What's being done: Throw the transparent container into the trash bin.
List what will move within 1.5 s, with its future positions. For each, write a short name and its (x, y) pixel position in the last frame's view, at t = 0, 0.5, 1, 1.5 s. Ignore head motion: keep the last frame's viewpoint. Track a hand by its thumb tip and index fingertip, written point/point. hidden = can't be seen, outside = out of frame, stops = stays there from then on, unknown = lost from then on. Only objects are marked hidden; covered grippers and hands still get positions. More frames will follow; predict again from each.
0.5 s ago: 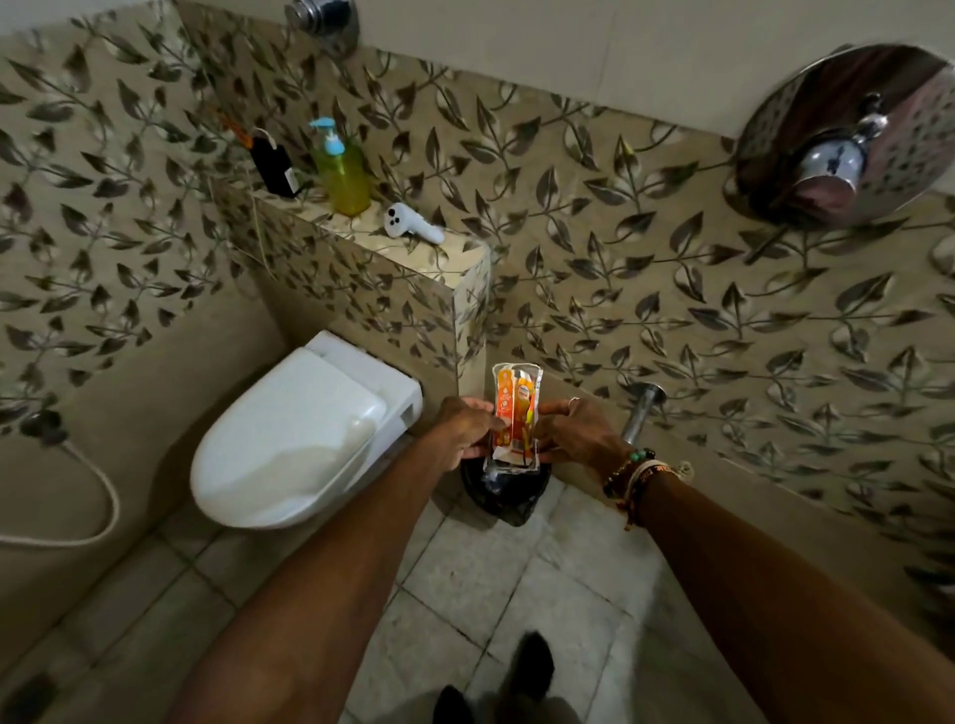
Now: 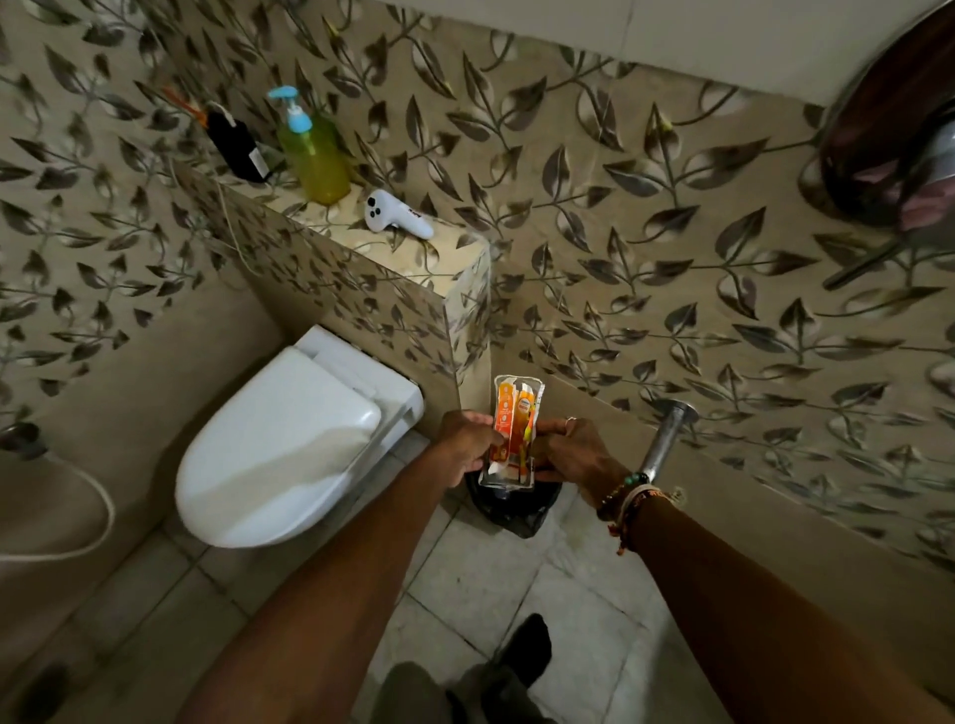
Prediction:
transparent container with orange packaging: (513, 431) (521, 424) (515, 438) (513, 458)
left hand: (506, 440)/(500, 426) (515, 434)/(511, 421) (506, 445)/(504, 434) (503, 459)/(509, 453)
right hand: (531, 450)/(515, 438) (524, 442)/(519, 427) (506, 450)/(508, 439) (510, 471)/(508, 460)

